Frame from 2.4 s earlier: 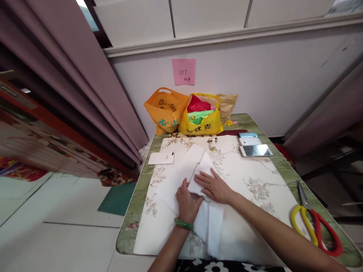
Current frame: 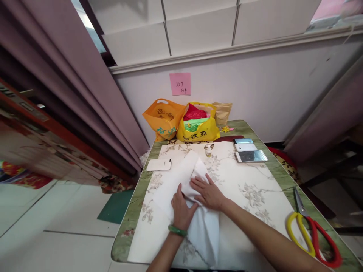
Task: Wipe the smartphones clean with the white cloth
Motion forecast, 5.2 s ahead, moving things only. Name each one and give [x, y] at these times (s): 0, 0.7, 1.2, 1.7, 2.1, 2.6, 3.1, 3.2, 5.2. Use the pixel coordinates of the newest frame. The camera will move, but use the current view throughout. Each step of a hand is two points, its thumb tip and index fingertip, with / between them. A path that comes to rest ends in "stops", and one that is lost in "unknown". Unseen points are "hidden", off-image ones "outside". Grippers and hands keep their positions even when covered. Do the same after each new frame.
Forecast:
white cloth: [201, 213] [208, 213] [202, 214] [186, 206] [193, 215] [189, 228] [204, 218] [204, 218] [199, 187]
white smartphone: [189, 197] [199, 181] [191, 186] [191, 191] [191, 195] [182, 189] [212, 192] [232, 180] [253, 168]
left hand: [196, 201]/[180, 185] [205, 192]/[196, 177] [183, 180]/[196, 179] unknown
right hand: [196, 192]/[192, 179] [224, 174]/[216, 176] [221, 174]/[213, 174] [184, 195]/[180, 180] [195, 181]/[194, 170] [199, 187]/[194, 181] [221, 186]/[222, 196] [240, 180]/[240, 190] [259, 176]/[252, 171]

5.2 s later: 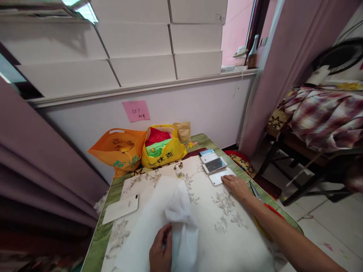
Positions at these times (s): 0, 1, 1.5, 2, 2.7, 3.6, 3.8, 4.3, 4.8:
white cloth: [173, 223] outside [155, 268] [152, 269] outside outside outside stops
black-front smartphone with white back: [121, 209] [121, 209] [129, 211] [126, 213] [160, 231] [163, 225] [166, 226] [167, 223] [169, 224]
small spray bottle: [179, 171] [179, 171] [179, 171] [179, 171] [179, 171] [179, 171] [179, 171] [185, 195] [190, 212]
left hand: [171, 233]/[171, 226] [157, 231]/[157, 221] [131, 224]/[134, 200] [133, 216]/[125, 199] [152, 229]/[163, 217] [151, 226]/[164, 211] [157, 224]/[166, 213] [159, 219]/[167, 209] [160, 220]/[172, 209]
right hand: [228, 183]/[222, 180] [190, 225]/[190, 220] [189, 225]/[189, 220] [189, 225]/[189, 220] [196, 213]/[195, 210] [191, 213]/[186, 216] [184, 177]/[185, 173] [185, 193]/[185, 180] [189, 205]/[181, 195]

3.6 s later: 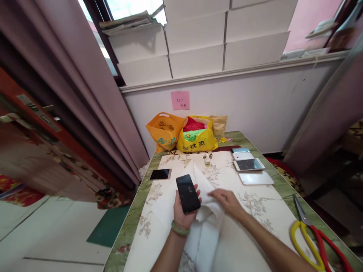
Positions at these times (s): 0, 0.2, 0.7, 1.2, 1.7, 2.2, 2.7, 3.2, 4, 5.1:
white cloth: [203, 219] [201, 228] stops
black-front smartphone with white back: [188, 193] [189, 195] [191, 193] [193, 195] [195, 195] [195, 196] [195, 196] [197, 196] [197, 196] [187, 194]
small spray bottle: [208, 160] [208, 160] [210, 178] [212, 193] [206, 191] [207, 192] [207, 192] [207, 190] [207, 190] [203, 197]
left hand: [179, 190]/[190, 184] [183, 190]/[191, 186] [185, 188]/[192, 184] [186, 189]/[196, 185] [188, 190]/[197, 186] [188, 189]/[199, 187] [189, 190]/[199, 187] [190, 191]/[199, 188] [191, 190]/[198, 187] [178, 194]/[189, 187]
right hand: [213, 193]/[208, 195] [212, 162]/[213, 160] [211, 174]/[212, 164] [213, 185]/[207, 176] [206, 196]/[204, 181] [206, 195]/[204, 183] [206, 195]/[203, 183] [206, 195]/[204, 182] [207, 194]/[203, 182] [203, 200]/[197, 188]

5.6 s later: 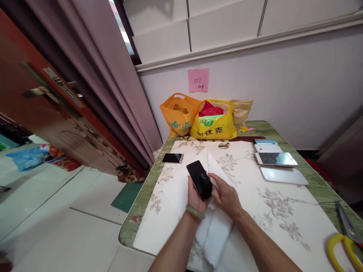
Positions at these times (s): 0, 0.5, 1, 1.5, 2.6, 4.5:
white cloth: [211, 216] [211, 216] [211, 216] [211, 216] [211, 216] [198, 210]
black-front smartphone with white back: [200, 180] [200, 180] [199, 179] [201, 180] [200, 180] [142, 170]
small spray bottle: [215, 185] [215, 185] [215, 184] [215, 184] [219, 145] [221, 147]
left hand: [192, 176]/[203, 172] [192, 175]/[204, 172] [193, 175]/[203, 171] [194, 175]/[205, 172] [192, 175]/[202, 172] [131, 181]/[147, 163]
right hand: [214, 187]/[210, 174] [214, 188]/[210, 176] [214, 187]/[210, 175] [214, 188]/[209, 175] [216, 149]/[221, 143] [212, 218]/[210, 206]

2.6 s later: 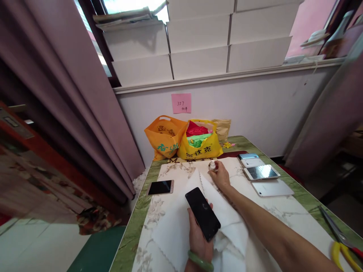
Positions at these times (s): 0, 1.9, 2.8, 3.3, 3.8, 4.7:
white cloth: [218, 224] [207, 258] outside [216, 263] [228, 257] [195, 245]
black-front smartphone with white back: [202, 214] [135, 228] [178, 253] outside [217, 222] hidden
left hand: [193, 209]/[202, 202] [119, 255]/[141, 214] [157, 241]/[179, 216] outside/[122, 267] [205, 211]/[219, 208] unknown
right hand: [211, 171]/[214, 163] [227, 269]/[221, 250] [241, 240]/[238, 239] [201, 203]/[200, 202] [263, 208]/[263, 199] [212, 247]/[205, 219]

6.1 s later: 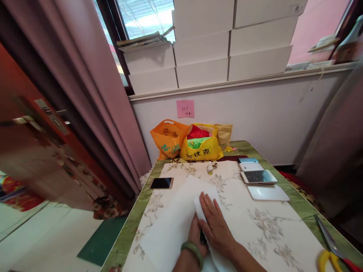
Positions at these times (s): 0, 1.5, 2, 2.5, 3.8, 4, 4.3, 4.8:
white cloth: [187, 219] hidden [220, 252] [221, 255] [216, 261] [215, 262] [215, 261] [221, 255]
black-front smartphone with white back: hidden [214, 212] [217, 210] [219, 213] [222, 210] [215, 225] [216, 221] [222, 206]

